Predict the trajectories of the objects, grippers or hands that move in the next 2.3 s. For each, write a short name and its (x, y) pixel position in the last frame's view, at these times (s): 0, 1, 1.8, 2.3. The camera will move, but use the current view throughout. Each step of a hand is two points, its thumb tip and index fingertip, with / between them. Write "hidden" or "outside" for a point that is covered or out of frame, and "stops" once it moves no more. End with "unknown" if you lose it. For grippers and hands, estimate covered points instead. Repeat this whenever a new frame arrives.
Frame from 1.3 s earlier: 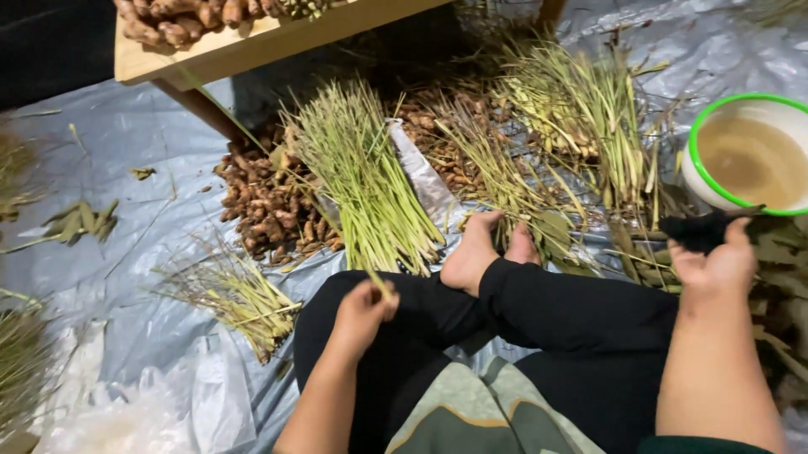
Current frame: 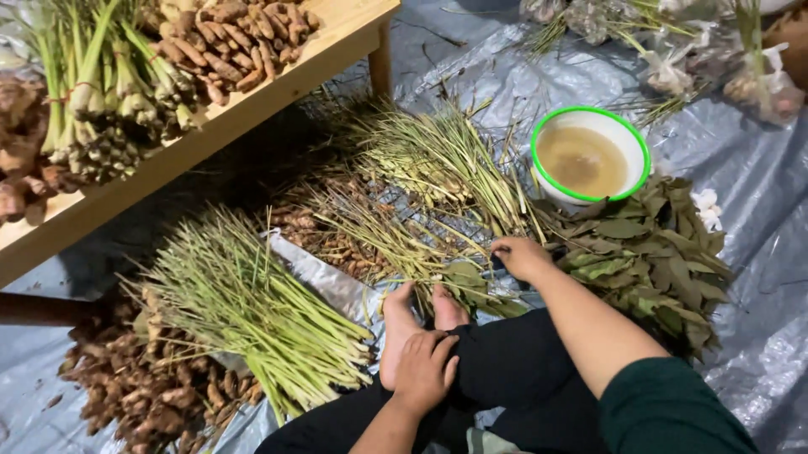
pale lemongrass stalk with root end: hidden hidden (447, 279) (387, 318)
small dark knife: (492, 262) (455, 208) hidden hidden
left hand: (456, 358)/(455, 336) (451, 348)/(449, 327) (432, 327)/(435, 317) (395, 351)/(399, 346)
right hand: (499, 253)/(494, 253) (458, 215)/(459, 206) (470, 330)/(463, 334) (462, 303)/(461, 305)

